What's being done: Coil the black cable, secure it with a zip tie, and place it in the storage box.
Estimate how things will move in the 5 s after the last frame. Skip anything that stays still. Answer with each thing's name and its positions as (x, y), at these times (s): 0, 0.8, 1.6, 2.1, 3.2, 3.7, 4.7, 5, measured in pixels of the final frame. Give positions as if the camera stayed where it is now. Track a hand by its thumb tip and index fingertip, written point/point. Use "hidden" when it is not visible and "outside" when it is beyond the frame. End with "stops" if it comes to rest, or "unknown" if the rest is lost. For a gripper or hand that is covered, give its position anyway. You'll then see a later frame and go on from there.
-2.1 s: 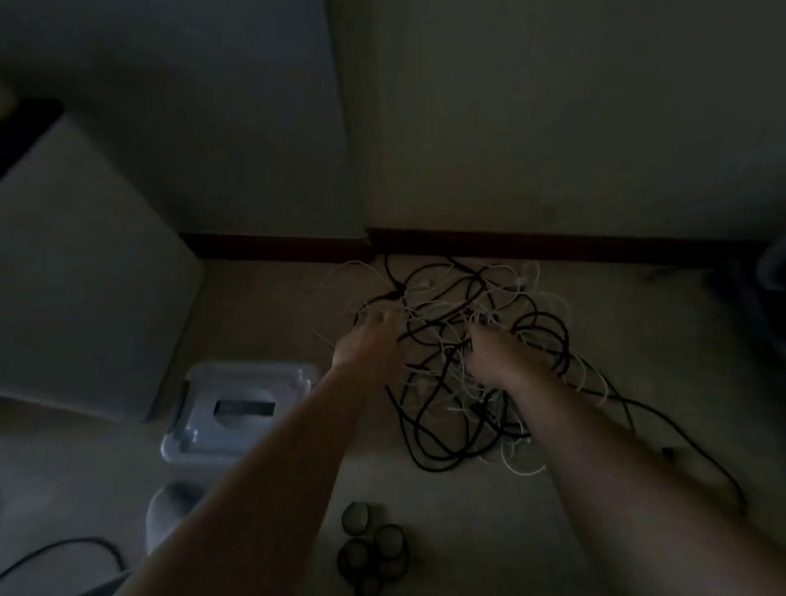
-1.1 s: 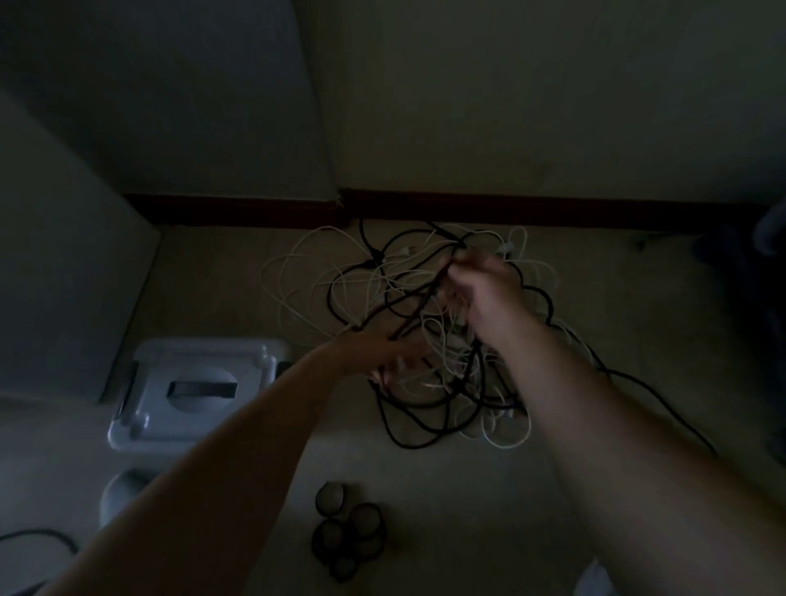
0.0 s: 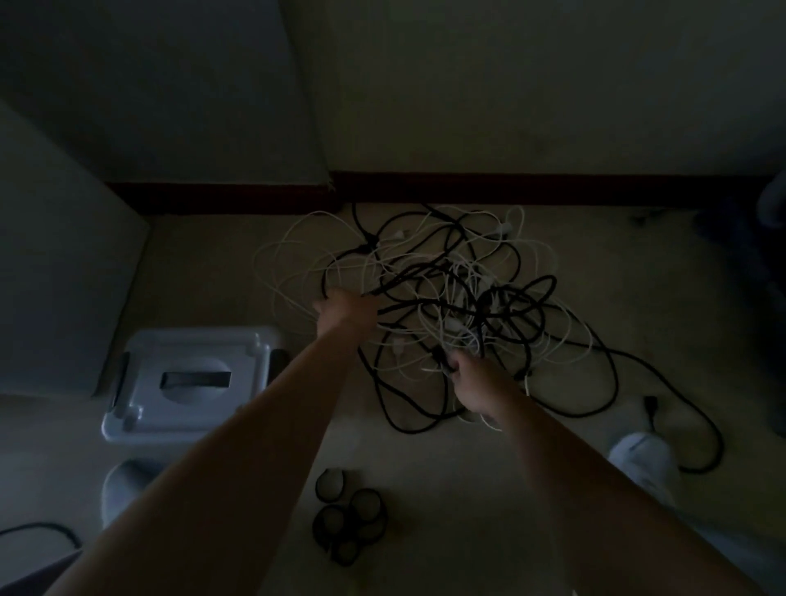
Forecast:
thick black HDMI cable: (436, 326) (490, 482) (287, 448) (281, 486) hidden (302, 379) (345, 533) (402, 509)
left hand: (370, 298)/(346, 302) (329, 113)/(294, 245) outside (160, 74)/(256, 113) unknown
right hand: (458, 374)/(453, 364) (467, 182)/(500, 216) (333, 337)/(292, 294) (296, 430)/(339, 473) (457, 114)/(484, 228) (367, 272)/(314, 228) (306, 350)/(422, 273) (437, 185)/(531, 163)

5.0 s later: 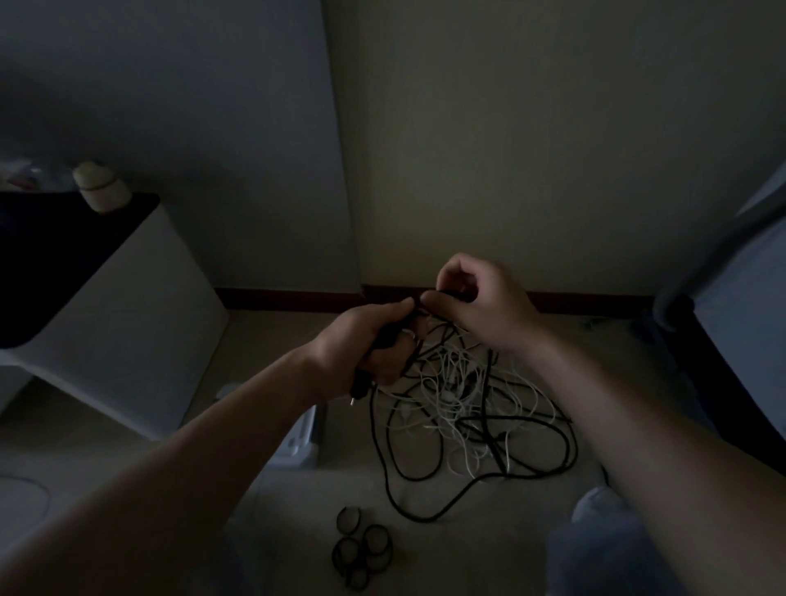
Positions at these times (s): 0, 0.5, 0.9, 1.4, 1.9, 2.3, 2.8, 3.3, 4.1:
thick black HDMI cable: (408, 356) (386, 321) (344, 329) (369, 352) (397, 342) (410, 341) (392, 329) (355, 315) (376, 346)
left hand: (413, 301)/(425, 338) (350, 260)/(353, 278) (305, 244)/(325, 256) (376, 285)/(386, 315) (410, 298)/(421, 352) (410, 299)/(408, 331) (379, 282)/(402, 303) (330, 257)/(348, 259) (384, 299)/(397, 325)
right hand: (419, 296)/(442, 292) (408, 329)/(385, 316) (378, 363)/(369, 357) (372, 362)/(366, 358) (413, 313)/(420, 303) (428, 300)/(426, 302) (419, 312)/(409, 318) (380, 395)/(385, 339) (382, 351)/(430, 340)

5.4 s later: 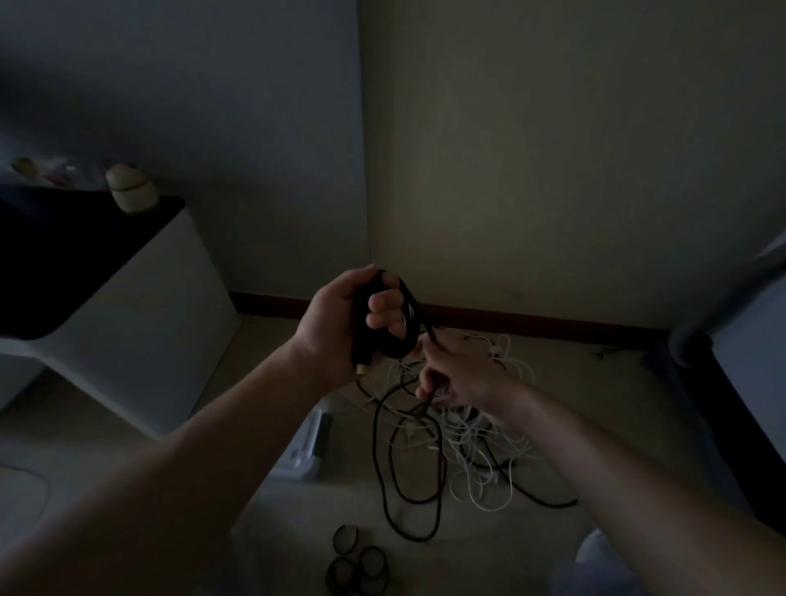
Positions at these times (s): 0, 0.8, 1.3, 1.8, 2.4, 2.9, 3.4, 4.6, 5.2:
thick black HDMI cable: (391, 324) (350, 322) (370, 305) (408, 344) (416, 351) (397, 326) (354, 323) (394, 368) (416, 381)
left hand: (379, 272)/(388, 284) (346, 266)/(361, 277) (399, 309)/(392, 320) (432, 308)/(432, 358) (434, 316)/(429, 341) (391, 276)/(402, 291) (354, 270)/(362, 279) (421, 314)/(423, 366) (444, 358)/(445, 361)
right hand: (420, 342)/(411, 360) (377, 405)/(372, 388) (403, 356)/(429, 385) (441, 318)/(458, 316) (448, 301)/(454, 309) (443, 331)/(439, 330) (388, 396)/(368, 342) (405, 345)/(443, 323) (439, 320)/(471, 330)

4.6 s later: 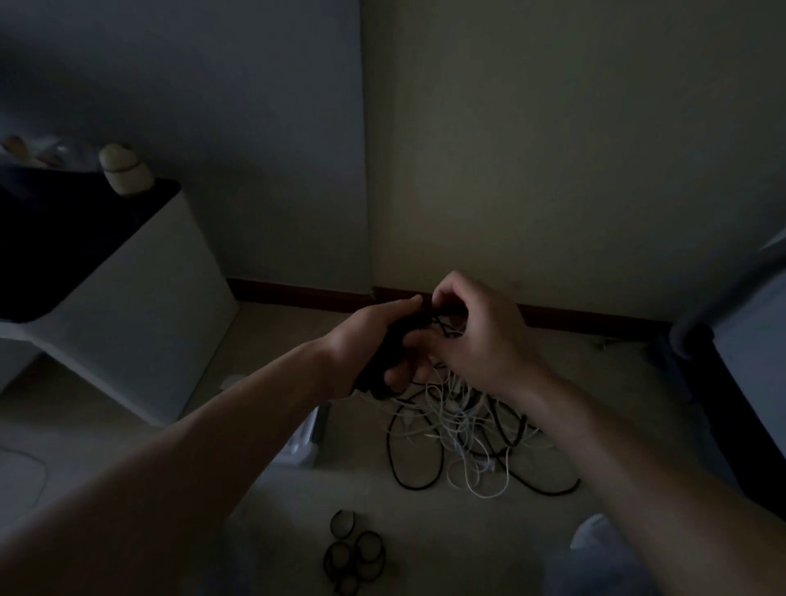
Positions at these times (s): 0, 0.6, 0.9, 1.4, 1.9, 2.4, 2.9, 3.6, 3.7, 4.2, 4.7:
thick black HDMI cable: (393, 354) (415, 367) (399, 352) (399, 332) (343, 304) (350, 320) (384, 358) (414, 385) (416, 386) (417, 384) (417, 367)
left hand: (421, 299)/(422, 352) (444, 344)/(446, 347) (416, 319)/(429, 325) (410, 300)/(418, 298) (334, 240)/(360, 245) (359, 263)/(378, 273) (401, 298)/(411, 325) (435, 302)/(458, 372) (444, 305)/(465, 376) (450, 339)/(462, 374) (441, 331)/(452, 351)
right hand: (404, 331)/(444, 308) (439, 306)/(472, 316) (439, 313)/(455, 321) (442, 308)/(451, 326) (406, 360)/(395, 338) (388, 372)/(381, 377) (381, 373)/(376, 363) (419, 373)/(439, 343) (429, 369)/(447, 345) (442, 342)/(464, 331) (454, 305)/(475, 331)

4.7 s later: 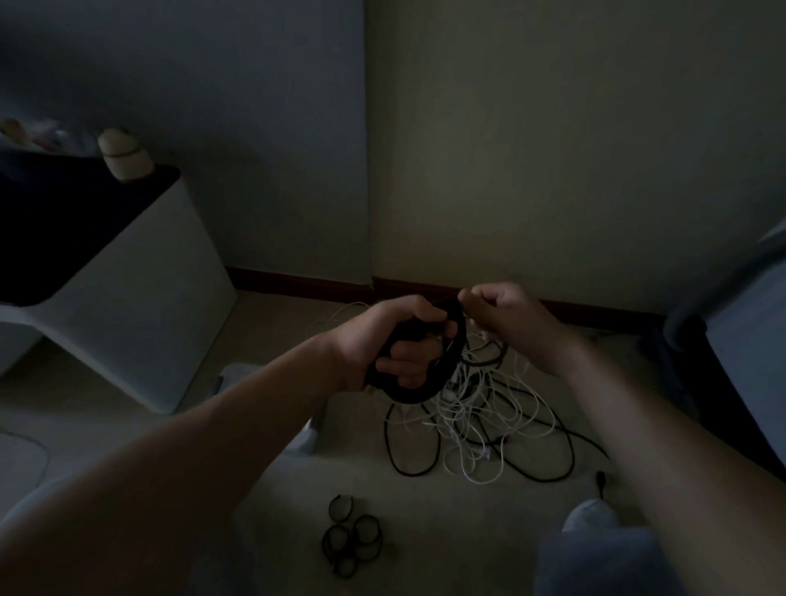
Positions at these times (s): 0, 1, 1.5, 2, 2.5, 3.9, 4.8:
thick black HDMI cable: (418, 351) (348, 282) (345, 282) (345, 266) (393, 323) (357, 293) (360, 284)
left hand: (442, 317)/(452, 336) (335, 223)/(349, 235) (339, 219)/(354, 233) (403, 264)/(369, 268) (402, 258)/(423, 334) (358, 247)/(355, 257) (402, 280)/(377, 300)
right hand: (454, 292)/(474, 318) (398, 352)/(395, 306) (385, 360)/(371, 351) (388, 328)/(392, 351) (416, 293)/(449, 296) (397, 354)/(381, 311) (391, 348)/(383, 335)

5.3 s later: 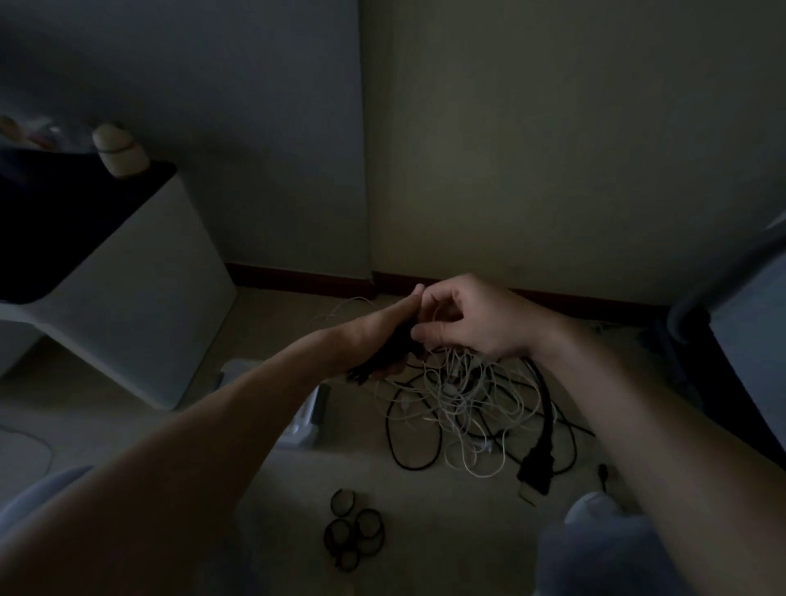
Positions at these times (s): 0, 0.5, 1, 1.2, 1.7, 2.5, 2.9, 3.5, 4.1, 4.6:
thick black HDMI cable: (393, 348) (395, 348) (399, 316) (399, 313) (406, 296) (395, 322) (380, 352) (376, 350) (352, 448) (323, 473)
left hand: (426, 285)/(422, 358) (422, 330)/(428, 355) (401, 270)/(424, 289) (393, 264)/(417, 281) (384, 250)/(430, 268) (387, 312)/(389, 314) (377, 318)/(370, 335) (373, 289)/(368, 331) (351, 405)/(342, 436) (322, 438)/(316, 469)
right hand: (408, 336)/(416, 331) (432, 290)/(447, 308) (462, 259)/(430, 308) (449, 247)/(404, 281) (423, 282)/(410, 282) (405, 297)/(408, 312) (386, 324)/(383, 332) (382, 339)/(384, 354) (364, 466)/(386, 459) (343, 495)/(345, 502)

